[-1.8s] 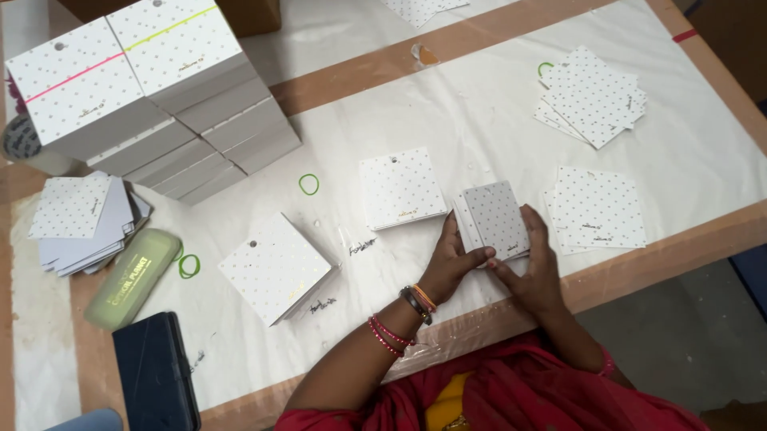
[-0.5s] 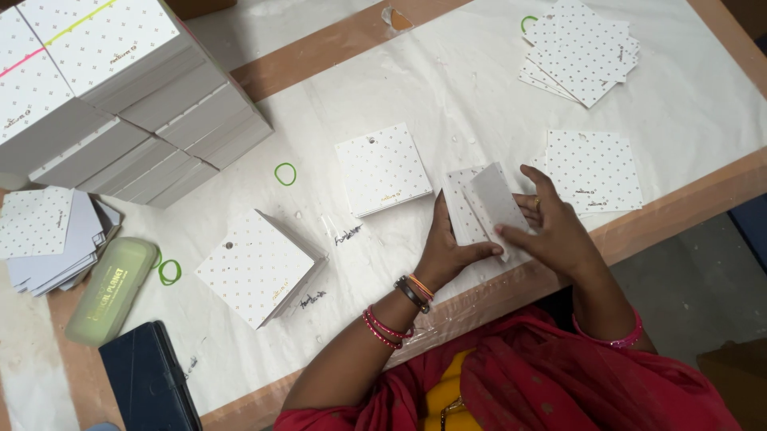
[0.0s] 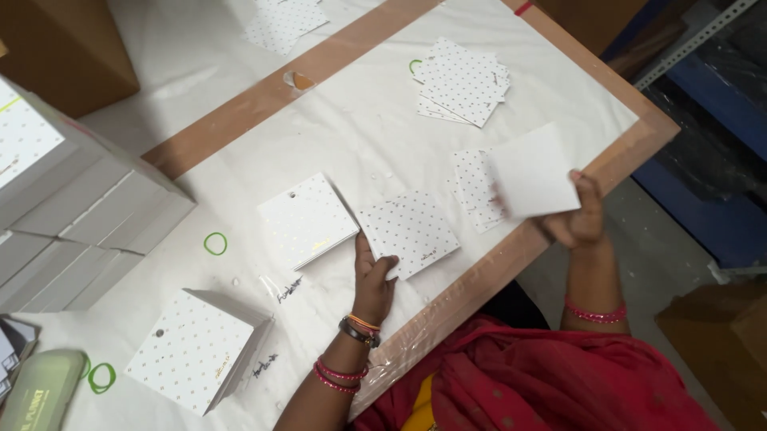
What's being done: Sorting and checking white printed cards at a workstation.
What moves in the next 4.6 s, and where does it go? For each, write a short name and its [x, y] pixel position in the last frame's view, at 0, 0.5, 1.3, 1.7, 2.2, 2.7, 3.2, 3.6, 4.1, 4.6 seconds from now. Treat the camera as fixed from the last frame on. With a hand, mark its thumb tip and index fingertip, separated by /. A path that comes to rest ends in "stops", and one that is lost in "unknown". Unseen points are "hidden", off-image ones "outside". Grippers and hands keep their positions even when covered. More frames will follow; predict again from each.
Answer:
white dotted card: [531, 172] [485, 174] [480, 174] [494, 175] [494, 175] [494, 175] hidden hidden hidden hidden
white dotted card: [409, 233] [412, 230] [412, 231] [404, 232] [403, 236] [407, 234] [514, 188] [490, 179] [477, 185] [477, 185]
white dotted card: hidden hidden hidden hidden hidden hidden [410, 243] [411, 239] [412, 232] [457, 205]
left hand: [393, 261]/[375, 218] [394, 261]/[374, 218] [396, 259]/[373, 218] [403, 256]/[379, 213] [417, 256]/[381, 213] [417, 256]/[380, 214] [391, 268]/[379, 223] [392, 266]/[375, 221] [406, 257]/[383, 215] [415, 247]/[386, 215]
right hand: [566, 171]/[530, 155] [456, 202]/[515, 147] [471, 214]/[510, 149] [422, 271]/[447, 188] [425, 279]/[437, 198] [431, 265]/[447, 191] [560, 189]/[497, 171] [486, 217]/[514, 158] [413, 288]/[438, 202] [484, 236]/[457, 194]

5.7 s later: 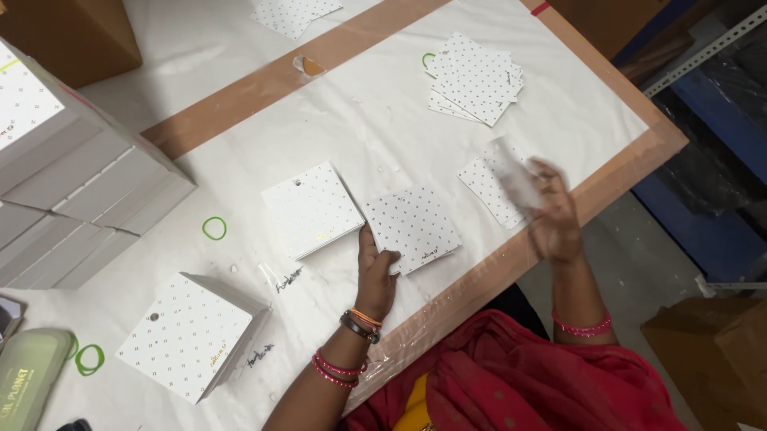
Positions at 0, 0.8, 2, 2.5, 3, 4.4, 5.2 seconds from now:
white dotted card: [515, 175] [498, 177] hidden hidden hidden hidden hidden
white dotted card: [412, 227] [414, 224] [507, 176] stops
right hand: [542, 198]/[528, 161] [411, 278]/[443, 197] [500, 216]/[511, 202] outside/[505, 372] outside outside/[640, 425] unknown

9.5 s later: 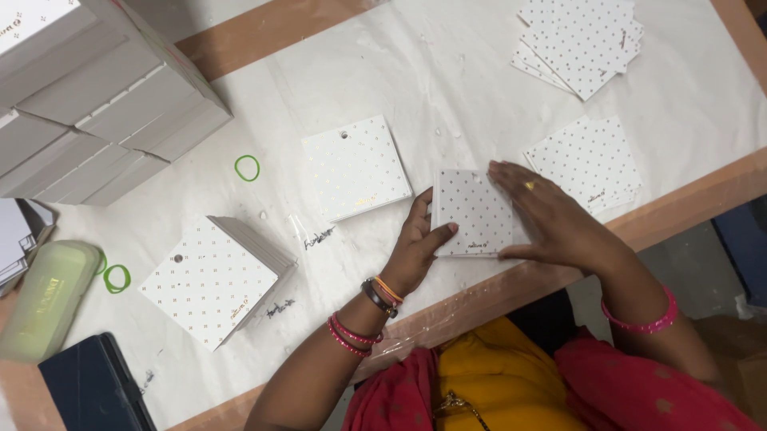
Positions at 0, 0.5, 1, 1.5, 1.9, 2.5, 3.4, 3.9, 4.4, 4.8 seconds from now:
small stack of white dotted cards: [472, 213] [465, 205] [466, 217] [476, 228] [457, 208] [461, 206] [469, 213] [460, 213] [467, 209] [479, 216]
white dotted card: [475, 213] [484, 215] [489, 221] [504, 233] [614, 228] [566, 162] [598, 178] stops
white dotted card: hidden hidden hidden hidden [457, 205] [461, 203] [470, 211] [461, 211] [468, 206] [479, 214]
left hand: [453, 226]/[445, 188] [441, 210]/[445, 189] [459, 242]/[450, 197] [470, 261]/[486, 231] [440, 225]/[436, 187] [443, 223]/[440, 184] [450, 235]/[412, 173] [441, 238]/[423, 187] [442, 234]/[420, 176] [455, 239]/[434, 181]
right hand: [499, 258]/[491, 170] [494, 256]/[524, 190] [476, 254]/[508, 213] [483, 254]/[520, 204] [683, 239]/[599, 167] [539, 197]/[559, 139] [595, 178]/[708, 158] [491, 216]/[586, 153] outside [538, 66]/[569, 15]

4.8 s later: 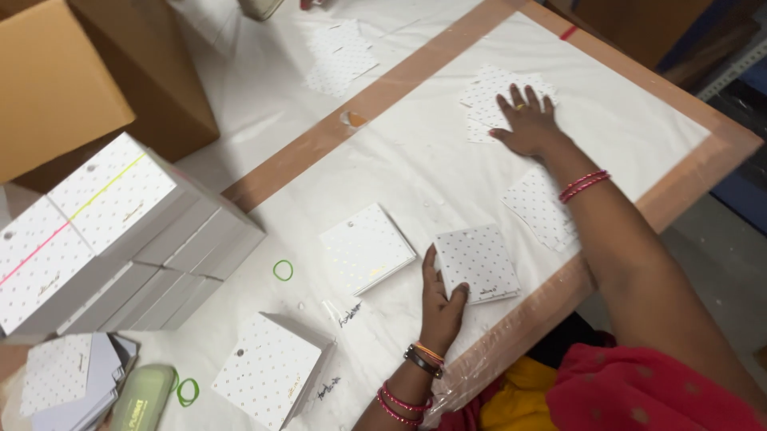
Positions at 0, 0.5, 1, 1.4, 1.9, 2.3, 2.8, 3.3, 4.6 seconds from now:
small stack of white dotted cards: [477, 263] [480, 267] [485, 272] [475, 281] [472, 279] [464, 273] [474, 278] [483, 281] [468, 256]
white dotted card: [477, 261] [480, 264] [490, 264] [496, 258] [560, 252] [594, 206] [528, 99] [521, 84] [498, 94]
white dotted card: hidden hidden hidden hidden [472, 278] [464, 272] [474, 277] [483, 279] [469, 254]
left hand: [463, 288]/[431, 244] [466, 288]/[435, 243] [479, 296]/[462, 244] [495, 310]/[459, 241] [463, 296]/[456, 263] [452, 294]/[445, 257] [462, 295]/[452, 254] [471, 299]/[465, 258] [460, 272]/[446, 234]
right hand: [488, 136]/[498, 96] [495, 150]/[503, 109] [473, 290]/[511, 212] [479, 278]/[508, 207] [610, 224]/[527, 203] [652, 185]/[576, 154] [548, 99]/[554, 66] [511, 109]/[542, 76] [478, 305]/[501, 212]

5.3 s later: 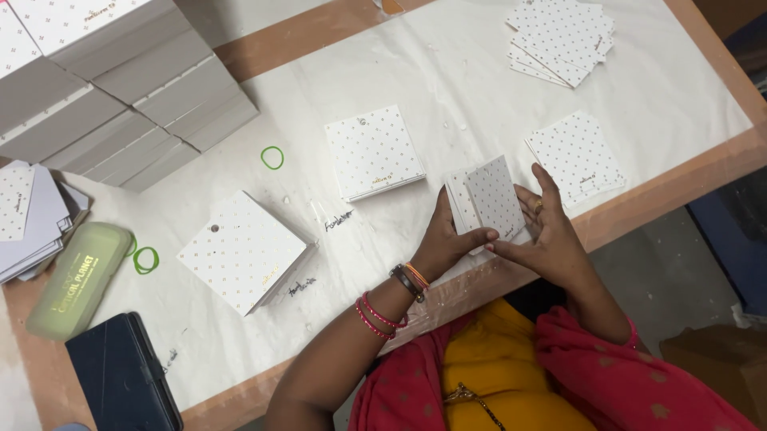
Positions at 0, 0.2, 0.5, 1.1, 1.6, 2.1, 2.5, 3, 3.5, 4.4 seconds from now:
white dotted card: [494, 200] [507, 198] [626, 171] [650, 149] [556, 188] [500, 202] [574, 184] [578, 156] [571, 159] [571, 159]
white dotted card: hidden hidden hidden hidden hidden hidden [480, 209] [476, 205] [486, 200] [615, 150]
left hand: [493, 234]/[467, 179] [486, 224]/[462, 181] [461, 223]/[461, 190] [457, 227]/[459, 190] [464, 220]/[468, 186] [478, 219]/[474, 185] [469, 224]/[468, 194] [459, 221]/[463, 190] [472, 229]/[471, 183] [465, 218]/[462, 189]
right hand: [494, 246]/[538, 167] [520, 234]/[541, 166] [692, 201]/[606, 146] [637, 190]/[638, 142] [523, 227]/[576, 160] [477, 252]/[531, 170] [617, 207]/[563, 172] [550, 186]/[600, 144] [468, 252]/[517, 171] [598, 183]/[615, 138]

